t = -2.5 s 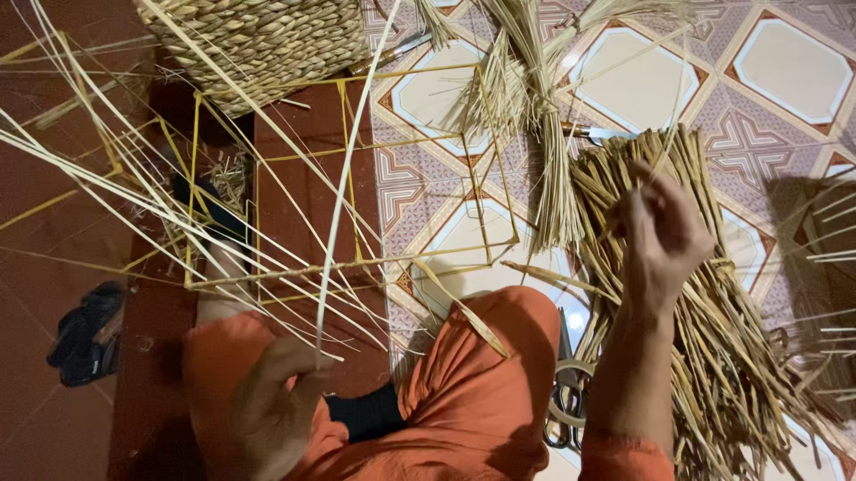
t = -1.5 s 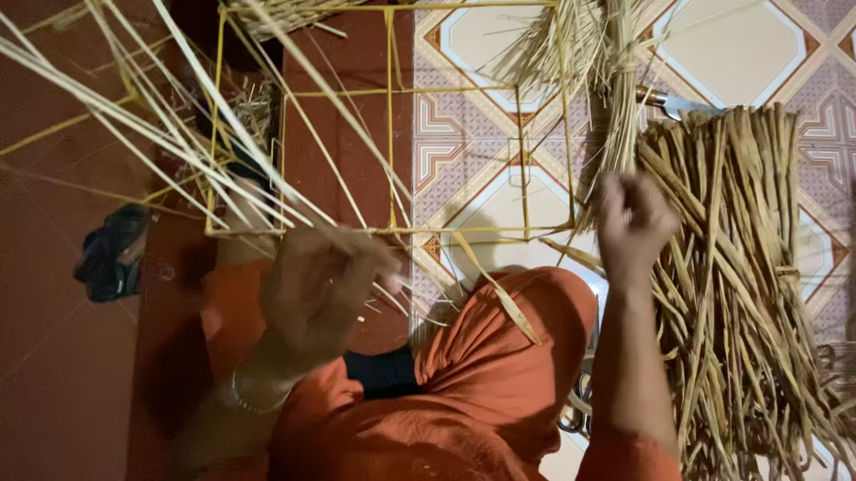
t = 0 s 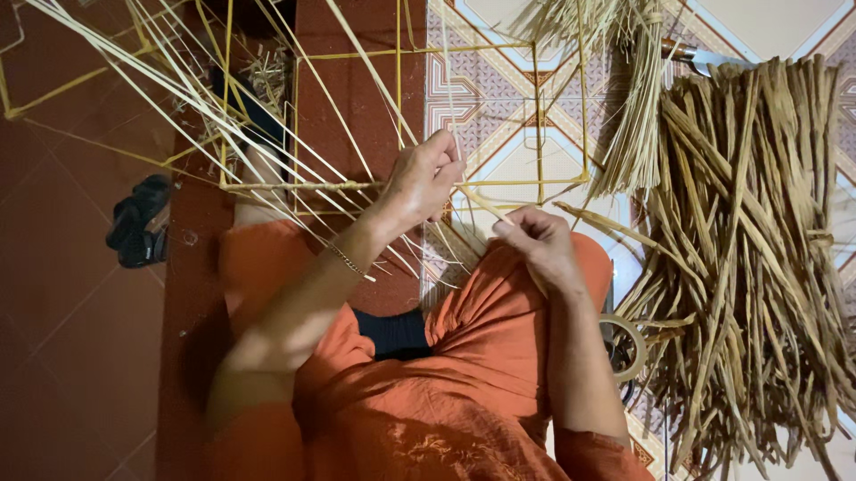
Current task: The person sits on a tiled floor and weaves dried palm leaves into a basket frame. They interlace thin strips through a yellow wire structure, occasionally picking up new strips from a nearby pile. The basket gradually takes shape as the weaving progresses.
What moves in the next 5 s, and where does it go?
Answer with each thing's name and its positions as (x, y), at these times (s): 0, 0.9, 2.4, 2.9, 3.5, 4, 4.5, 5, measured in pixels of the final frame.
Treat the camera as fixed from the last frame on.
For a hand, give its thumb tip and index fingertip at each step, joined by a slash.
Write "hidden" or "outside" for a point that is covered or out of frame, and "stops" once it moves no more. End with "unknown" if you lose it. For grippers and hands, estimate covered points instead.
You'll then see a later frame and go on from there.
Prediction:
flat tan dried leaf strip: (498, 214) (532, 198) (472, 214) (468, 206) (472, 255) (482, 257) (518, 186) (515, 133)
thin pale strip: (447, 80) (435, 86) (438, 78) (416, 81) (436, 73) (454, 76) (448, 71) (459, 76)
left hand: (460, 163)/(455, 168) (465, 178)/(459, 167) (467, 185)/(468, 181) (463, 179)/(464, 180) (457, 192)/(481, 172) (455, 199)/(484, 168) (471, 195)/(472, 179) (481, 196)/(482, 183)
right hand: (500, 228)/(500, 229) (532, 142)/(504, 152) (468, 208)/(478, 206) (468, 202)/(473, 206) (467, 219)/(467, 217) (474, 228)/(471, 221) (523, 187)/(528, 161) (515, 171)/(525, 133)

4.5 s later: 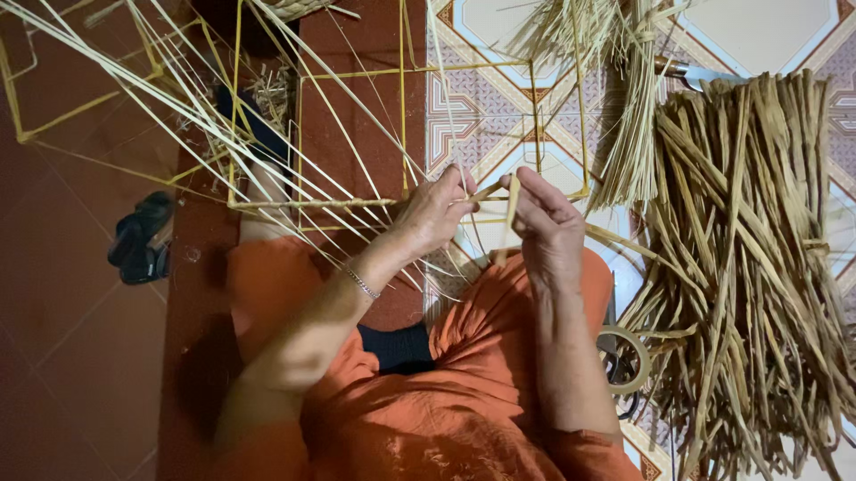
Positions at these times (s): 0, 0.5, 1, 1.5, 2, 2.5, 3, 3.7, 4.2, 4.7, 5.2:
flat tan dried leaf strip: (514, 198) (510, 146) (500, 218) (502, 180) (483, 225) (487, 211) (500, 210) (500, 210) (500, 210) (485, 235) (497, 223)
thin pale strip: (443, 87) (456, 92) (477, 87) (477, 92) (478, 112) (456, 60) (430, 56) stops
thin pale strip: hidden hidden hidden hidden hidden hidden hidden (641, 127) (605, 171) (551, 127) (565, 140)
left hand: (469, 206)/(469, 191) (478, 207)/(479, 195) (472, 208)/(481, 203) (477, 207)/(481, 199) (473, 204)/(479, 202) (467, 192)/(473, 181) (461, 197)/(477, 192) (469, 194)/(479, 193) (467, 192)/(480, 183) (501, 195)/(496, 191) (492, 200)/(489, 201)
right hand: (520, 198)/(523, 172) (510, 183)/(520, 145) (506, 225)/(513, 208) (502, 168)/(513, 162) (490, 215)/(495, 207) (495, 207)/(494, 198) (612, 201)/(617, 199) (626, 220)/(627, 219) (578, 254)/(570, 253) (472, 251)/(481, 246) (491, 223)/(494, 210)

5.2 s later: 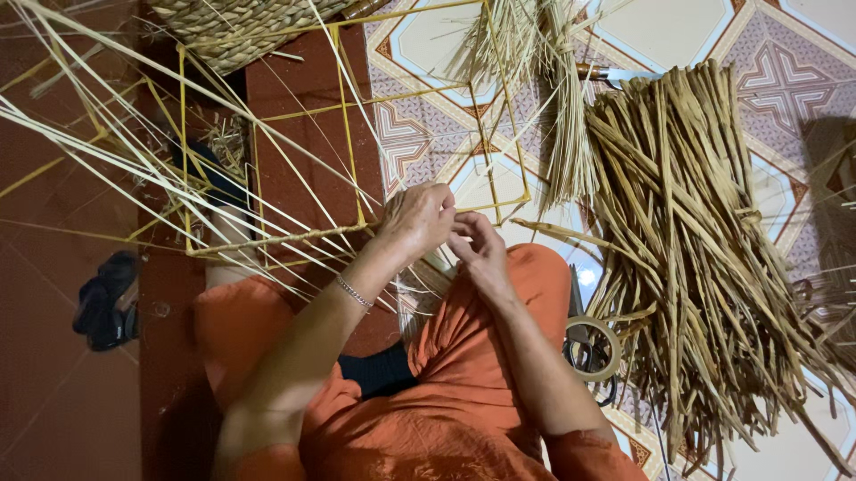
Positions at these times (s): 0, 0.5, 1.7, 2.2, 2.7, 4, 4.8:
flat tan dried leaf strip: (455, 235) (458, 233) (441, 225) (448, 220) (450, 221) (464, 175) (446, 174)
thin pale strip: (506, 150) (517, 157) (418, 128) (415, 123) (419, 124) (404, 113) (394, 114)
left hand: (447, 214)/(445, 215) (462, 197)/(465, 198) (440, 178)/(440, 184) (426, 169)/(432, 169) (437, 201)/(439, 207) (439, 217)/(441, 201) (437, 205)/(428, 217)
right hand: (450, 236)/(451, 223) (449, 225)/(453, 219) (444, 226)/(440, 227) (452, 227)/(454, 226) (455, 226)/(456, 230) (451, 212)/(453, 213) (458, 214)/(456, 204)

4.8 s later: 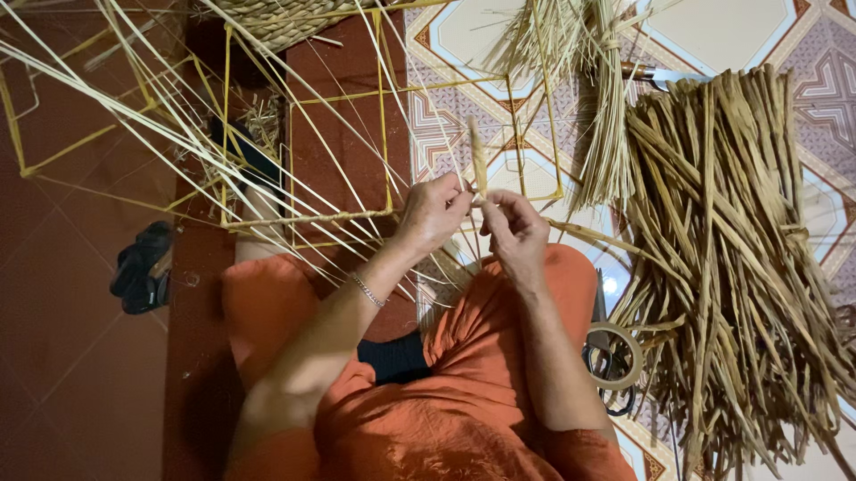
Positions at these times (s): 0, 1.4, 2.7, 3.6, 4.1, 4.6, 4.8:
flat tan dried leaf strip: (479, 163) (504, 201) (507, 268) (483, 221) (475, 219) (498, 206) (503, 191)
thin pale strip: (431, 100) (446, 93) (430, 103) (442, 121) (439, 119) stops
left hand: (465, 195)/(456, 206) (467, 197)/(462, 204) (469, 192)/(465, 187) (480, 195)/(477, 198) (468, 197)/(472, 179) (469, 213)/(483, 183) (481, 215)/(474, 191)
right hand: (487, 205)/(486, 195) (484, 212)/(484, 198) (486, 228)/(493, 218) (478, 218)/(490, 217) (473, 224)/(482, 226) (508, 203)/(516, 202) (518, 172)/(527, 174)

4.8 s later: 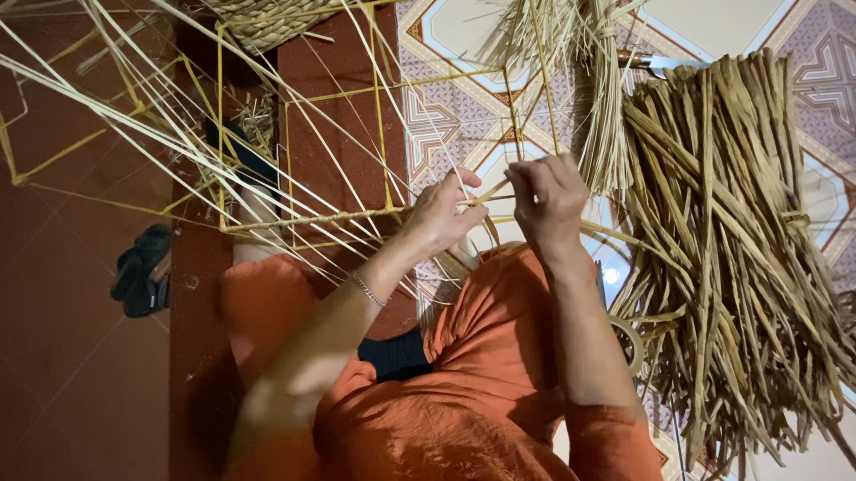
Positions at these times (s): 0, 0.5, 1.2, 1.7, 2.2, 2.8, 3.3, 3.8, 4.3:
yellow wire basket frame: (380, 110) (374, 112) (379, 110) (378, 106) (379, 110) (380, 113) (378, 116) (371, 125) (370, 124)
flat tan dried leaf strip: (496, 188) (485, 228) (481, 229) (482, 224) (484, 229) (475, 223) stops
thin pale strip: (425, 114) (439, 116) (431, 116) (449, 114) (454, 117) (400, 116) stops
left hand: (476, 213)/(468, 188) (478, 207)/(483, 207) (472, 212)/(475, 190) (484, 202)/(486, 189) (476, 203)/(481, 199) (362, 229)/(372, 223) (463, 205)/(481, 187) (462, 201)/(485, 195) (462, 201)/(481, 197)
right hand: (512, 169)/(520, 171) (518, 167)/(531, 167) (496, 214)/(506, 217) (501, 171)/(512, 166) (499, 208)/(504, 204) (493, 206)/(498, 207) (485, 218)/(491, 217) (598, 190)/(603, 194) (604, 206)/(603, 207)

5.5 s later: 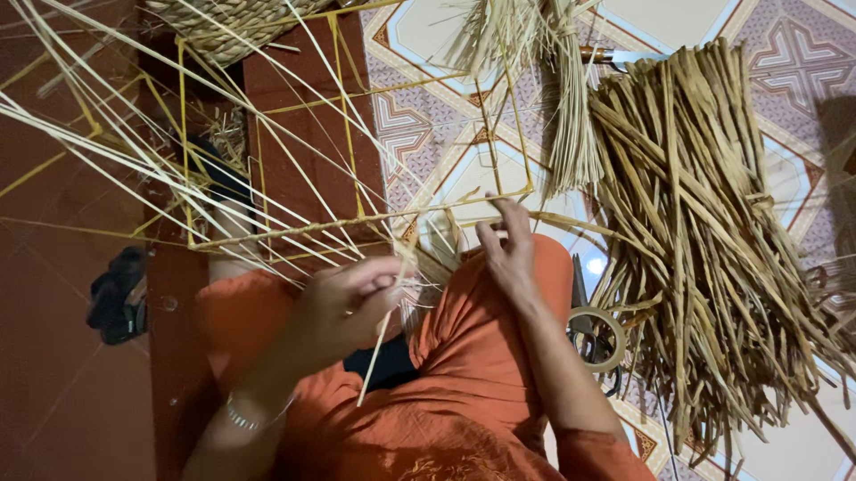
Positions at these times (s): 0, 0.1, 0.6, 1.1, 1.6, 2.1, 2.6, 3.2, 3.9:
flat tan dried leaf strip: (452, 224) (452, 224) (452, 224) (467, 219) (473, 198) (464, 221) (451, 202) (451, 219) (451, 226)
thin pale strip: (405, 261) (315, 197) (277, 92) (419, 121) (428, 120) (427, 108) (423, 110) (445, 137) (441, 93)
left hand: (397, 291)/(408, 278) (351, 293)/(362, 273) (413, 144)/(421, 133) (461, 180)/(465, 174) (460, 184)/(468, 188) (463, 188)/(458, 182) (452, 175)/(444, 170) (457, 178)/(459, 171) (455, 180)/(454, 185)
right hand: (477, 224)/(483, 198) (465, 211)/(473, 178) (468, 217)/(471, 210) (471, 219)/(474, 215) (483, 191)/(491, 188) (487, 180)/(503, 174) (454, 200)/(457, 192) (466, 227)/(468, 223) (479, 224)/(485, 213)

